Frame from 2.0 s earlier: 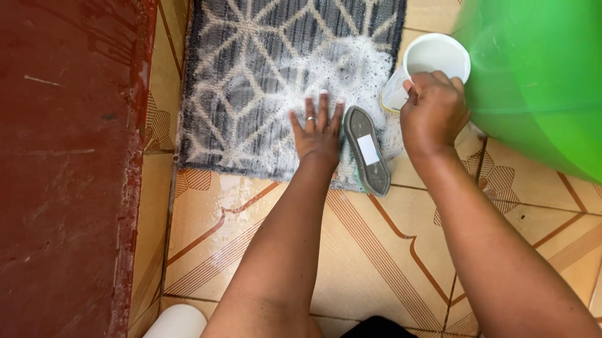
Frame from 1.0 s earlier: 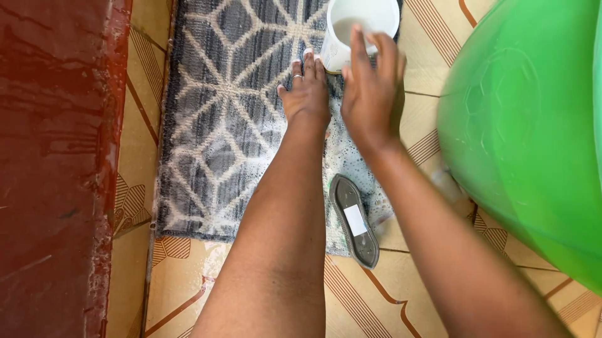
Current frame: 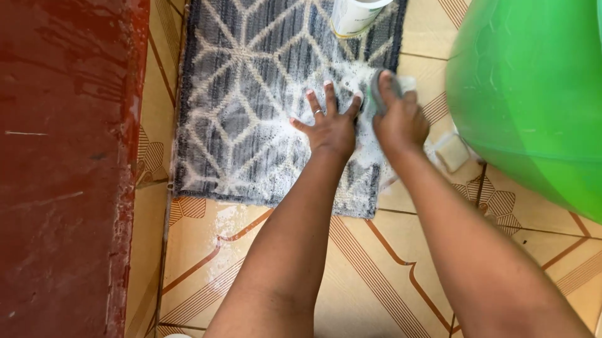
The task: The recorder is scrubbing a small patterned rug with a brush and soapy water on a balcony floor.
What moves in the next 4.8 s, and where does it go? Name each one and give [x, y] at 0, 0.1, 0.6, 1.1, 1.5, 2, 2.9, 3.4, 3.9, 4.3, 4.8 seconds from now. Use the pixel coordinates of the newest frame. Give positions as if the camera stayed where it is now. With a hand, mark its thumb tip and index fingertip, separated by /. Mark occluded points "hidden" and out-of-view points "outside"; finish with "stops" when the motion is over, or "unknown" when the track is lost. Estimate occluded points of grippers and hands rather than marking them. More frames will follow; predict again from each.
gray scrub brush with green bristles: [388, 105] [369, 138] [396, 136] [371, 121] [331, 107] [343, 117] [289, 122] [324, 121] [295, 89] [263, 92] [238, 140]
gray patterned rug: [285, 96] [285, 96] [285, 96] [285, 96] [285, 96] [285, 100] [297, 107] stops
left hand: [339, 132]/[357, 98] [345, 134]/[355, 100] [341, 134]/[356, 102] [345, 140]/[343, 95] [318, 137]/[294, 90] [282, 145]/[265, 94] [287, 147]/[252, 103] [296, 150]/[251, 102] [245, 147]/[225, 105] [244, 150]/[219, 108] [232, 149]/[198, 111]
right hand: [384, 118]/[387, 75] [371, 153]/[369, 107] [396, 142]/[385, 103] [375, 130]/[366, 94] [344, 107]/[333, 69] [331, 128]/[321, 97] [286, 132]/[270, 101] [324, 133]/[300, 99] [290, 108]/[281, 66] [262, 115]/[251, 88] [248, 138]/[202, 114]

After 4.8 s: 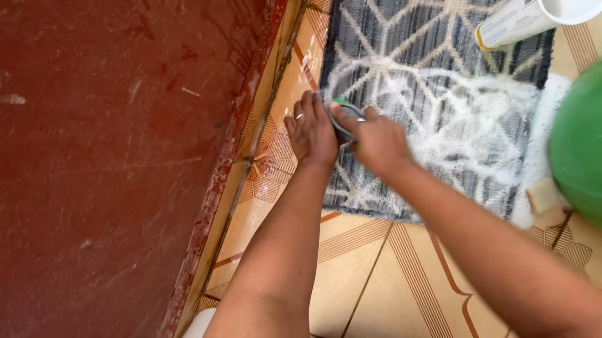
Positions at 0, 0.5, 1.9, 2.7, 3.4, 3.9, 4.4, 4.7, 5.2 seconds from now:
gray scrub brush with green bristles: [361, 130] [386, 82] [420, 155] [383, 145] [473, 152] [502, 125] [418, 130] [487, 99] [495, 104]
gray patterned rug: [431, 103] [431, 103] [431, 103] [431, 103] [431, 103] [431, 103] [431, 103] [431, 103] [437, 92]
left hand: [340, 134]/[320, 88] [355, 136]/[297, 92] [327, 169]/[333, 112] [324, 182]/[326, 108] [337, 153]/[334, 118] [350, 144]/[340, 107] [375, 171]/[365, 92] [386, 146]/[365, 84] [398, 103]/[372, 48]
right hand: [367, 130]/[332, 93] [368, 97]/[343, 69] [403, 165]/[384, 135] [364, 163]/[365, 151] [457, 155]/[455, 123] [482, 99]/[470, 112] [414, 127]/[400, 95] [473, 99]/[501, 71] [480, 100]/[510, 83]

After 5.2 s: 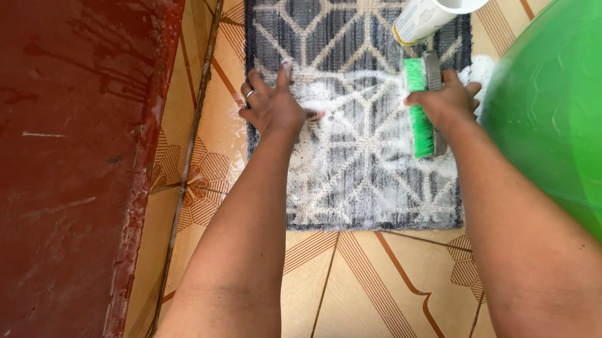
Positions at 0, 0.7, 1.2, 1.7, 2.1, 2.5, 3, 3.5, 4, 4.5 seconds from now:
white plastic yogurt cup: [433, 15] [433, 15] [433, 15] [433, 15] [433, 15] [433, 15] [452, 40] outside outside outside
gray scrub brush with green bristles: [424, 105] [417, 168] [364, 122] [349, 119] [338, 67] [340, 69] [354, 108] stops
gray patterned rug: [356, 105] [357, 153] [358, 116] stops
left hand: [321, 120]/[282, 62] [316, 184]/[272, 125] [322, 121]/[281, 62] [309, 50]/[284, 9] [309, 52]/[285, 5] [307, 38]/[291, 7] [305, 32]/outside [315, 78]/[302, 31] stops
right hand: [407, 104]/[437, 80] [405, 179]/[436, 155] [344, 124]/[383, 78] [333, 116]/[358, 66] [322, 65]/[348, 7] [318, 41]/outside [416, 42]/[424, 13] [364, 16]/[342, 2] [329, 12]/[321, 21] outside

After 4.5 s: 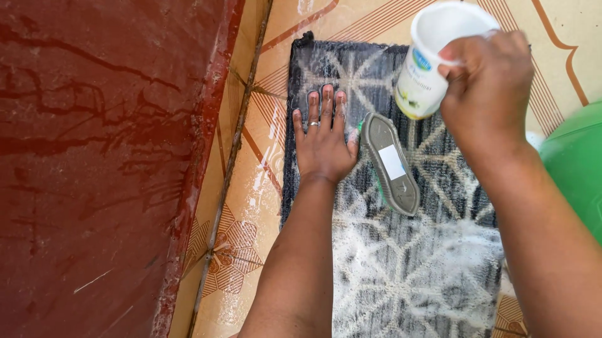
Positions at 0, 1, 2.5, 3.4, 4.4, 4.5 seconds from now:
white plastic yogurt cup: [440, 58] [465, 25] [558, 95] [520, 106] stops
gray scrub brush with green bristles: [390, 164] [390, 164] [390, 164] [369, 119] [326, 96] [344, 89]
left hand: [350, 139]/[339, 93] [348, 129]/[339, 83] [359, 135]/[351, 94] [355, 139]/[343, 101] [349, 149]/[335, 112] [348, 147]/[334, 111]
right hand: [459, 73]/[453, 71] [523, 21]/[512, 23] [533, 122]/[537, 113] [360, 133]/[370, 78] [337, 79]/[321, 54] [328, 102]/[300, 70]

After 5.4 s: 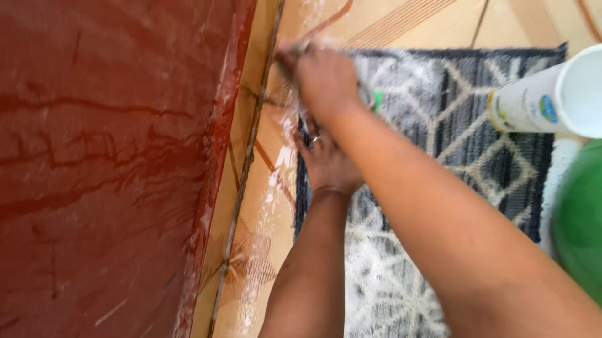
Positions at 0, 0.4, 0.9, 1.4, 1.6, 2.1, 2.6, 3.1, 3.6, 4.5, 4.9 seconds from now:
gray scrub brush with green bristles: [327, 77] [339, 88] [425, 75] [391, 97] [447, 82] [366, 68] [387, 42] [346, 88] [361, 101] [372, 54] [384, 87]
left hand: [375, 149]/[338, 108] [367, 146]/[326, 107] [370, 142]/[332, 108] [368, 140]/[332, 103] [369, 135]/[330, 99] [368, 114]/[328, 79] [341, 143]/[319, 112] [342, 151]/[300, 126] [336, 151]/[297, 123] [339, 144]/[302, 121] [336, 146]/[297, 122]
right hand: [318, 72]/[309, 45] [327, 74]/[294, 57] [400, 73]/[388, 50] [376, 97]/[380, 51] [428, 87]/[436, 49] [367, 73]/[345, 37] [375, 49]/[369, 29] [334, 91]/[296, 74] [348, 107]/[305, 92] [366, 58]/[335, 9] [377, 87]/[368, 51]

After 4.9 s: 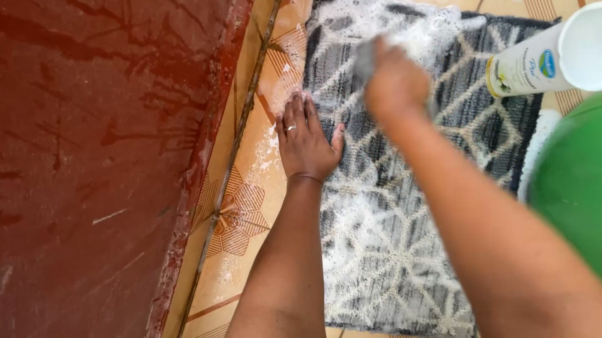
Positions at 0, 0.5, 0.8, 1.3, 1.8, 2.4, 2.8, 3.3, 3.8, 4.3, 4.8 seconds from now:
gray scrub brush with green bristles: [391, 79] [383, 142] [370, 138] [399, 132] [360, 102] [357, 103] [360, 85] [339, 147] [389, 176] [377, 144] [330, 177]
left hand: [337, 126]/[304, 96] [322, 127]/[301, 97] [314, 124]/[300, 95] [307, 128]/[299, 96] [301, 143]/[292, 120] [293, 142]/[287, 130] [293, 143]/[289, 135] [297, 146]/[294, 142] [291, 153]/[289, 143] [292, 183]/[279, 166] [293, 186]/[282, 178]
right hand: [386, 76]/[384, 39] [372, 148]/[352, 105] [358, 154]/[343, 109] [378, 134]/[359, 97] [347, 102]/[338, 60] [337, 111]/[312, 79] [336, 94]/[321, 62] [328, 146]/[317, 102] [379, 174]/[368, 138] [360, 155]/[359, 118] [319, 175]/[294, 152]

